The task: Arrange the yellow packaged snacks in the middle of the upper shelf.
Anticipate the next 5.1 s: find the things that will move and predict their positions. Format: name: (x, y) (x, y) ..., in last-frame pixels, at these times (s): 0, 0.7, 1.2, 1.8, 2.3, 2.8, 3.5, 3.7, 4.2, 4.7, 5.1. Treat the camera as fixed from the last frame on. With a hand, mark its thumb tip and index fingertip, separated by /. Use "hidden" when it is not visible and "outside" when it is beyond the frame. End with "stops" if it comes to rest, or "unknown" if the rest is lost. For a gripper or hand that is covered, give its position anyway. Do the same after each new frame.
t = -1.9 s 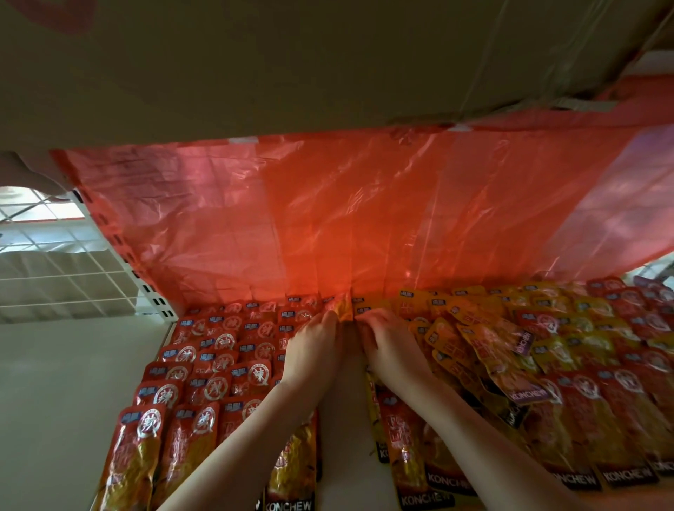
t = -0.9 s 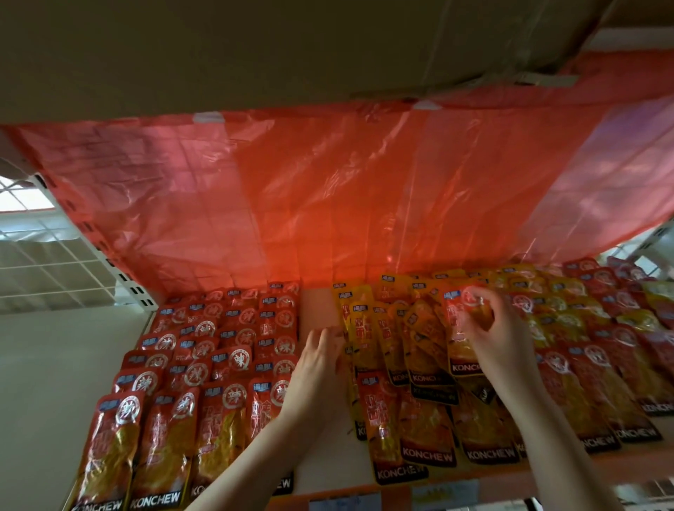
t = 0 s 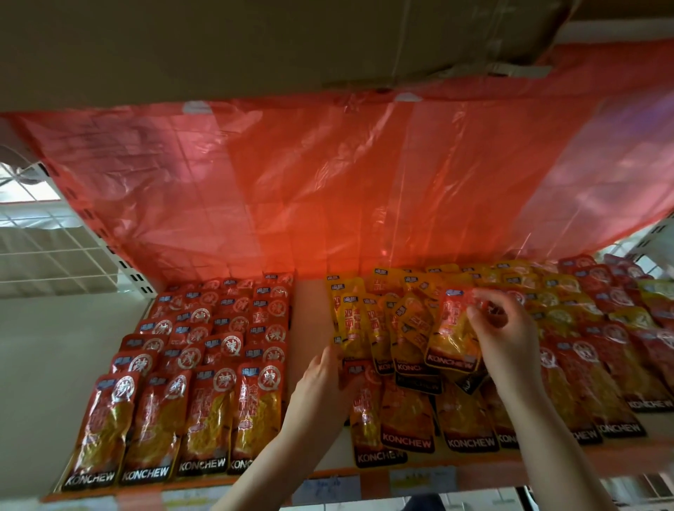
red KONCHEW snack packet: (459, 330) (309, 303) (294, 294) (293, 289) (282, 290) stops
red KONCHEW snack packet: (366, 414) (366, 414) (366, 414) (366, 414) (366, 414) (365, 411) (348, 393) (316, 377) (286, 333) (294, 308) (293, 316)
left hand: (363, 370)/(348, 351) (298, 312)/(302, 298) (296, 303)/(303, 287) (295, 314)/(305, 297) (311, 333)/(316, 311) (354, 368)/(344, 350) (326, 356)/(327, 341) (293, 340)/(299, 328) (273, 324)/(282, 313) (264, 317)/(275, 305) (269, 320)/(281, 310)
right hand: (469, 304)/(471, 289) (315, 348)/(322, 310) (316, 326)/(306, 310) (304, 338)/(306, 316) (334, 314)/(330, 304) (371, 379)/(373, 363) (380, 383)/(376, 370) (349, 383)/(353, 359) (309, 339)/(311, 328) (317, 323)/(306, 314) (294, 333)/(298, 310)

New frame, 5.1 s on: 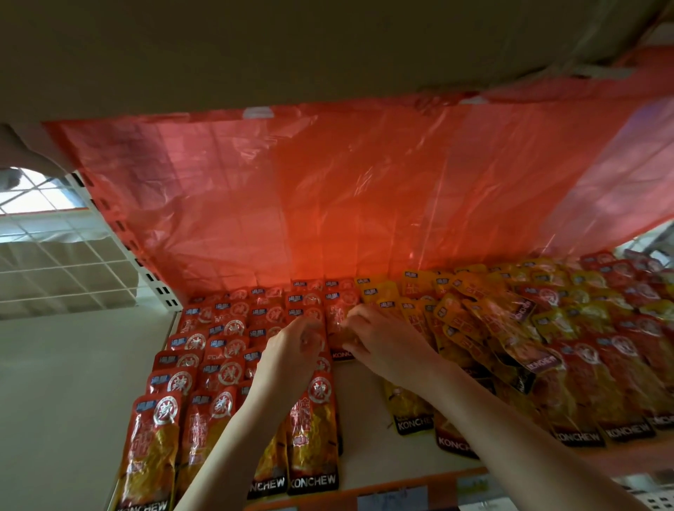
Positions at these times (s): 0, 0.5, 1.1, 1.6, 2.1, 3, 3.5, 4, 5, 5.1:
red KONCHEW snack packet: (341, 325) (340, 322) (351, 312) (351, 312) (351, 312) (351, 312) (351, 312) (351, 312) hidden hidden
red KONCHEW snack packet: (465, 426) (465, 426) (465, 426) (465, 418) (421, 387) (361, 329) (346, 330) (342, 338) (350, 339) (350, 339)
left hand: (316, 330)/(325, 319) (324, 335)/(336, 327) (430, 394)/(428, 388) (447, 414)/(458, 409) (376, 396)/(401, 380) (367, 341)/(374, 329) (312, 338)/(325, 330) (313, 340)/(327, 334) (391, 361)/(400, 343) (395, 363)/(399, 333)
right hand: (340, 342)/(338, 318) (340, 330)/(335, 297) (464, 369)/(452, 356) (472, 387)/(455, 372) (475, 383)/(456, 370) (383, 340)/(368, 316) (363, 375)/(346, 355) (341, 350)/(338, 315) (447, 375)/(441, 348) (447, 376)/(442, 350)

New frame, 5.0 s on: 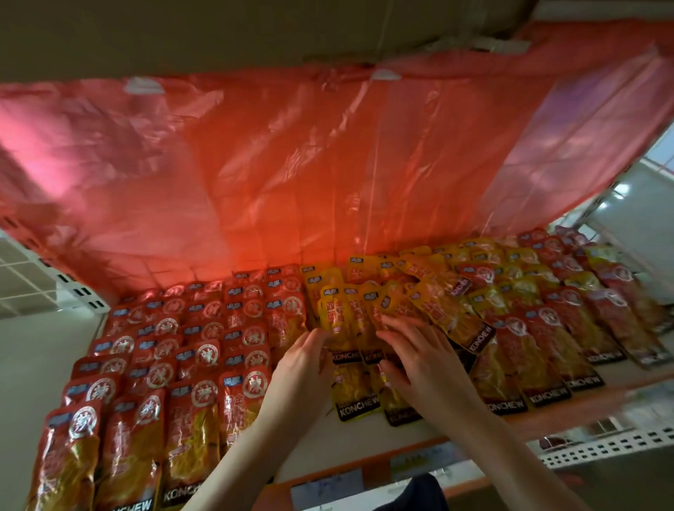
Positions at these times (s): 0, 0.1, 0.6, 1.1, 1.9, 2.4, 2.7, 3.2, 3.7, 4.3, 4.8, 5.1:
yellow KONCHEW snack packets: (339, 323) (339, 323) (338, 317) (343, 315) (426, 303) (477, 287) (475, 287) (488, 296) (488, 296) hidden hidden hidden
yellow KONCHEW snack packet pair: (353, 388) (353, 388) (353, 388) (353, 388) (353, 388) (353, 388) (353, 388) (353, 365) (374, 342) (459, 286) (455, 282) (470, 299)
left hand: (328, 349)/(338, 330) (333, 350)/(338, 320) (355, 317)/(317, 296) (352, 316)/(326, 302) (400, 310)/(402, 300) (354, 343)/(326, 326) (357, 351)/(321, 322) (340, 333)/(324, 308) (365, 307)/(363, 301) (347, 347)/(353, 332) (347, 335)/(353, 316) (355, 320)/(359, 310)
right hand: (383, 358)/(381, 332) (384, 359)/(381, 334) (387, 355)/(382, 329) (392, 351)/(384, 330) (433, 300)/(432, 286) (467, 283)/(491, 262) (474, 286)/(487, 265) (404, 353)/(396, 336) (386, 359)/(392, 328) (476, 290)/(492, 267) (448, 306)/(447, 283) (378, 364)/(378, 333)

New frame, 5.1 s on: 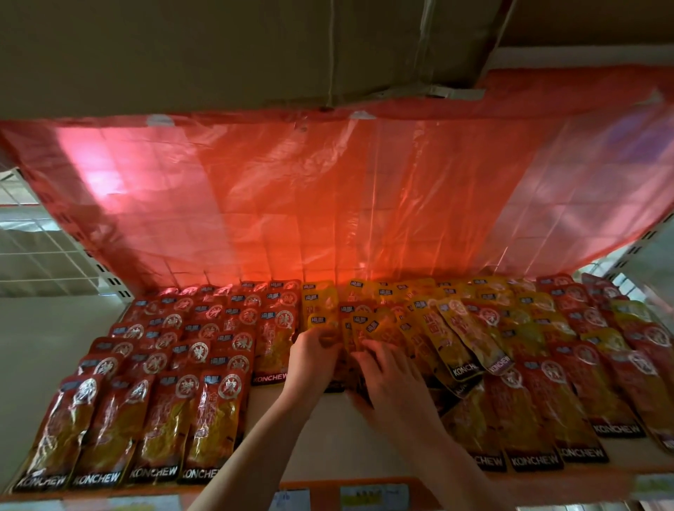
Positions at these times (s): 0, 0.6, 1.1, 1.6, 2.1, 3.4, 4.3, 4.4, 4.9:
red KONCHEW snack packet: hidden (340, 363) (331, 349) (289, 373) (250, 361) (259, 374) (261, 379) (264, 369) (264, 369)
left hand: (337, 341)/(344, 332) (350, 330)/(352, 333) (323, 328)/(324, 333) (280, 354)/(280, 350) (237, 353)/(251, 350) (261, 307)/(281, 292) (252, 309)/(270, 295) (253, 306)/(270, 293) (300, 347)/(313, 315)
right hand: (347, 388)/(355, 357) (363, 381)/(362, 361) (370, 377)/(369, 363) (287, 421)/(288, 367) (274, 386)/(268, 354) (265, 405)/(271, 374) (276, 405)/(284, 375) (276, 407)/(285, 376) (350, 372)/(348, 346)

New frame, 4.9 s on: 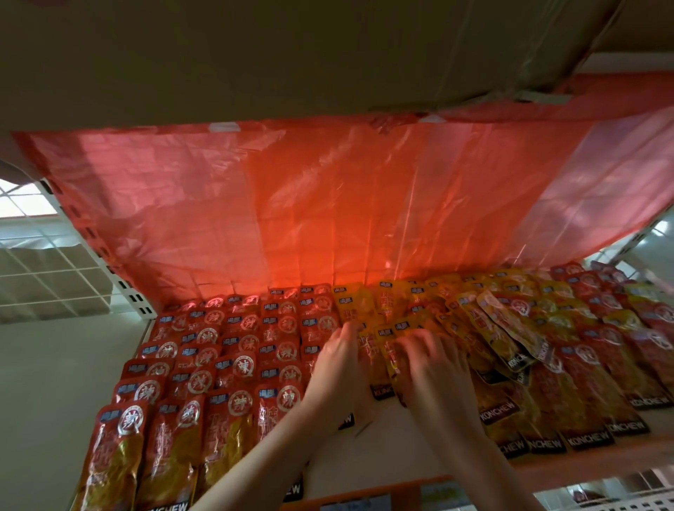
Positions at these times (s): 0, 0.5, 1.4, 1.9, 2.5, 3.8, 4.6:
small bunch of yellow snack packets: (375, 360) (384, 351) (394, 347) (383, 337) (466, 348) (497, 327) (497, 327)
left hand: (354, 353)/(361, 319) (370, 355)/(366, 326) (403, 350)/(385, 338) (369, 326)/(360, 310) (432, 326)/(443, 321) (362, 346)/(368, 332) (335, 361)/(343, 338)
right hand: (404, 372)/(402, 346) (389, 396)/(399, 356) (424, 364)/(411, 355) (396, 385)/(402, 353) (486, 344)/(466, 319) (420, 366)/(397, 341) (349, 345)/(359, 314)

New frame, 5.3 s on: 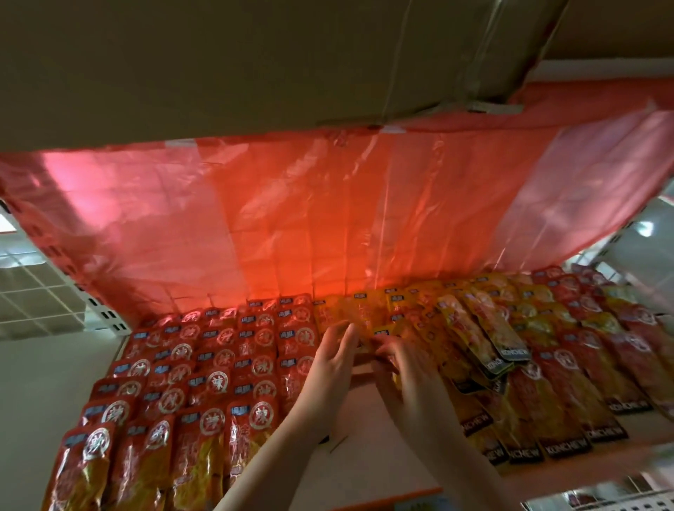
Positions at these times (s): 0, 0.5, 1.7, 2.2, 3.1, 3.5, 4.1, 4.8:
yellow KONCHEW snack packet: (358, 325) (410, 335) (429, 336) (430, 338) (431, 348) (427, 355) (430, 358) (437, 357)
yellow KONCHEW snack packet: hidden (406, 380) (406, 380) (399, 377) (419, 364) (417, 366) (422, 369) (426, 365)
left hand: (361, 326)/(368, 325) (407, 344)/(415, 349) (403, 358)/(420, 341) (386, 362)/(378, 347) (405, 358)/(406, 344) (408, 368)/(414, 352) (433, 383)/(413, 371) (427, 378)/(412, 360)
right hand: (372, 363)/(373, 351) (442, 347)/(434, 335) (434, 365)/(432, 337) (439, 362)/(438, 334) (438, 371)/(436, 347) (437, 375)/(441, 355) (443, 383)/(444, 355) (446, 379)/(447, 352)

